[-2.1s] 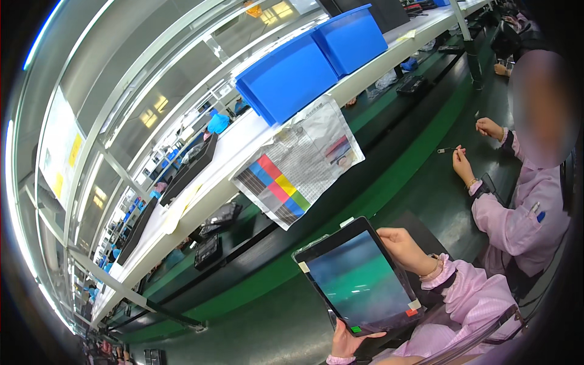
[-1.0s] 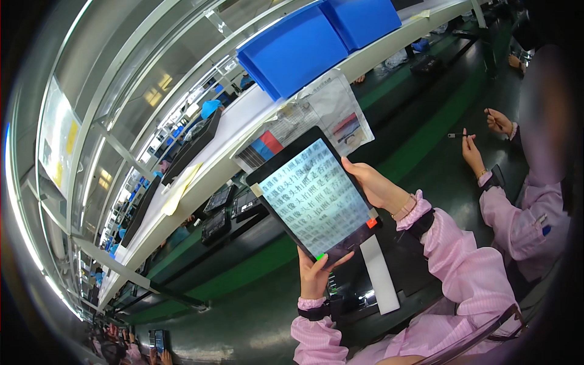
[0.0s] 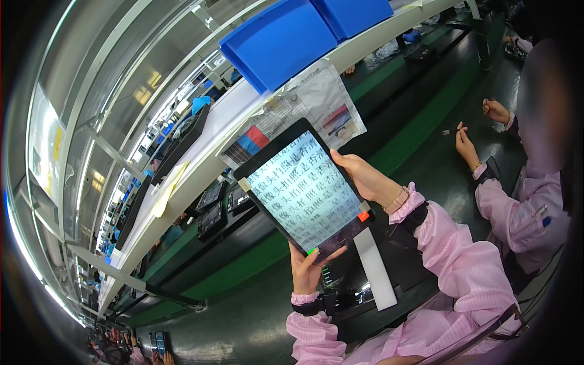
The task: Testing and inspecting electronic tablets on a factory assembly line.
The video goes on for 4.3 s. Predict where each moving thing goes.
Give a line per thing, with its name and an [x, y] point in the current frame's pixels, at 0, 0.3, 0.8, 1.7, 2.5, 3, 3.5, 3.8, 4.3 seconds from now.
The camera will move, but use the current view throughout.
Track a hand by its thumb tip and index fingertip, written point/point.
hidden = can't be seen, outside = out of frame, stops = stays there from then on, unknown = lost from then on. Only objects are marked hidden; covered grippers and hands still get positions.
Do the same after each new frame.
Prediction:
black tablet: [305, 191] [305, 191] [315, 196] [347, 240] [325, 246] [321, 245] [320, 243] [319, 236] [334, 233]
left hand: [320, 254]/[299, 228] [320, 254]/[299, 228] [325, 263]/[308, 233] [335, 282]/[324, 265] [349, 318]/[335, 302] [342, 318]/[330, 302] [340, 318]/[331, 302] [337, 316]/[333, 306] [347, 312]/[337, 297]

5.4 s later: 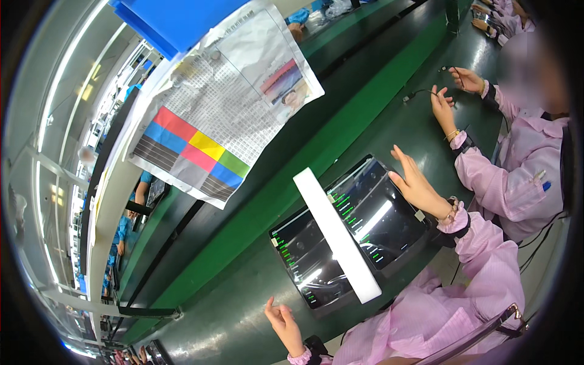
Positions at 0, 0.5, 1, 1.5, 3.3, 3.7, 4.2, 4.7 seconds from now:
white foam strip: [338, 234] [338, 234] [332, 231] [387, 184] [398, 182] [396, 184] [398, 185] [415, 183]
left hand: [286, 309]/[275, 301] [301, 303]/[290, 295] [308, 306]/[294, 297] [374, 294]/[365, 279] [374, 273]/[358, 257] [372, 275]/[357, 260] [383, 279]/[369, 265] [331, 312]/[289, 297]
right hand: [392, 177]/[393, 158] [366, 222]/[362, 203] [341, 269]/[337, 242] [400, 224]/[391, 201] [414, 209]/[405, 188] [414, 211]/[406, 191] [416, 208]/[407, 190] [435, 201]/[427, 189]

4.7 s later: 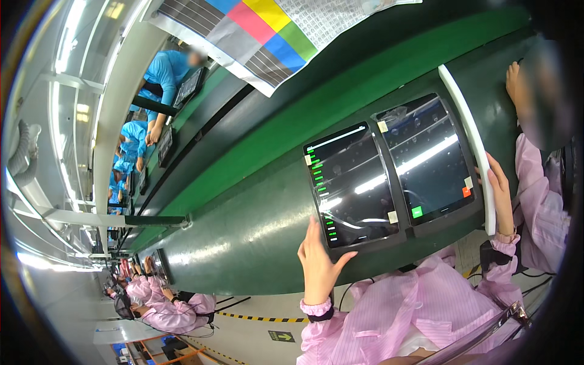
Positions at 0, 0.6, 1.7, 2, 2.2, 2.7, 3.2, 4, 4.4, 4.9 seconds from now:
black tablet: [425, 158] [425, 158] [425, 158] [425, 158] [425, 158] [425, 158] [425, 158] [425, 158] [378, 143] [338, 135]
white foam strip: [475, 144] [487, 167] [479, 154] [479, 154] [478, 154] [480, 158] [479, 158] [475, 156] [428, 129] [388, 124]
black tablet tray: [391, 178] [391, 178] [391, 178] [391, 178] [391, 178] [391, 178] [391, 178] [390, 181] [341, 171] [301, 164]
right hand: [490, 174]/[485, 156] [499, 195]/[493, 181] [494, 183]/[487, 171] unknown

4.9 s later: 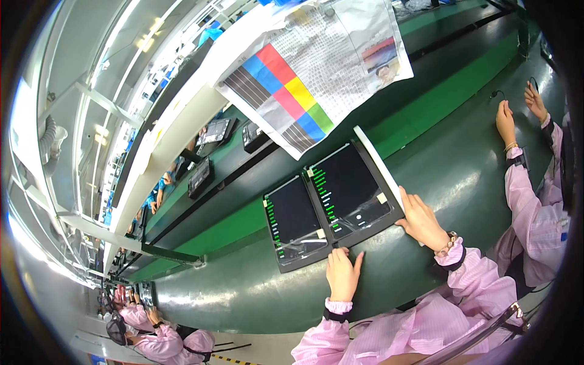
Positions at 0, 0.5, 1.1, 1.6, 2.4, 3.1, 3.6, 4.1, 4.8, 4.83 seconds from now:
black tablet: [348, 190] [332, 183] [307, 169] [277, 195] stops
white foam strip: [388, 180] [393, 183] [404, 179] [376, 190] [357, 202] [358, 201] [357, 202] stops
black tablet tray: [319, 210] [307, 201] [286, 182] [279, 207] stops
left hand: [362, 256]/[348, 254] [334, 233]/[316, 238] [307, 204]/[287, 207] [338, 206]/[348, 200] [356, 205]/[371, 194] [364, 209]/[373, 195] [363, 211]/[371, 196] [358, 210]/[365, 197] stops
right hand: [401, 226]/[405, 189] [406, 213]/[409, 187] [414, 213]/[420, 188] [384, 203]/[382, 195] [367, 203]/[361, 190] [368, 206]/[365, 191] [365, 207]/[361, 193] [364, 208]/[361, 189] [369, 206]/[365, 194] [373, 201]/[369, 189]

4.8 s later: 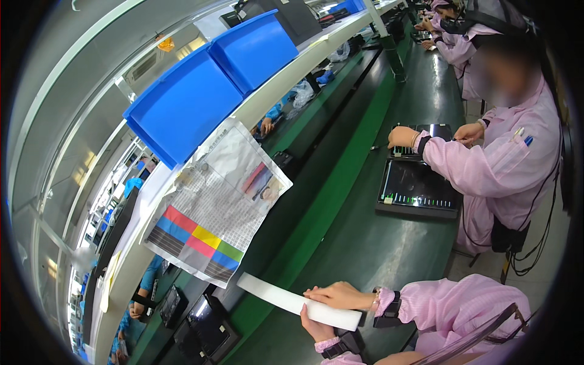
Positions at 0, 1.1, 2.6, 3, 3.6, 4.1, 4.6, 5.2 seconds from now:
left hand: [305, 309]/[309, 296] [313, 303]/[320, 296] [321, 302]/[327, 295] [319, 302]/[328, 293] stops
right hand: [316, 296]/[309, 288] [320, 298]/[312, 302] [325, 298]/[325, 300] [324, 299]/[323, 301] [324, 298]/[321, 301] [322, 299]/[323, 301] [323, 297]/[324, 299] [325, 294]/[322, 296]

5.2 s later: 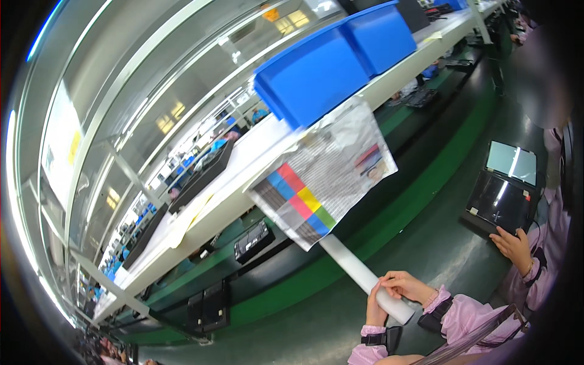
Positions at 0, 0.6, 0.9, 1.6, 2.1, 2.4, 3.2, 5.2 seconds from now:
white foam strip: [364, 278] [360, 286] stops
left hand: [377, 286]/[386, 281] [368, 295]/[376, 289] [365, 294]/[376, 290] [365, 292]/[375, 287] [372, 290]/[378, 285] [372, 292]/[378, 287] [371, 294]/[378, 288] [366, 296]/[374, 291]
right hand: [387, 283]/[383, 285] [377, 291]/[375, 294] [375, 292]/[372, 293] [375, 289]/[370, 291] [378, 291]/[375, 293] stops

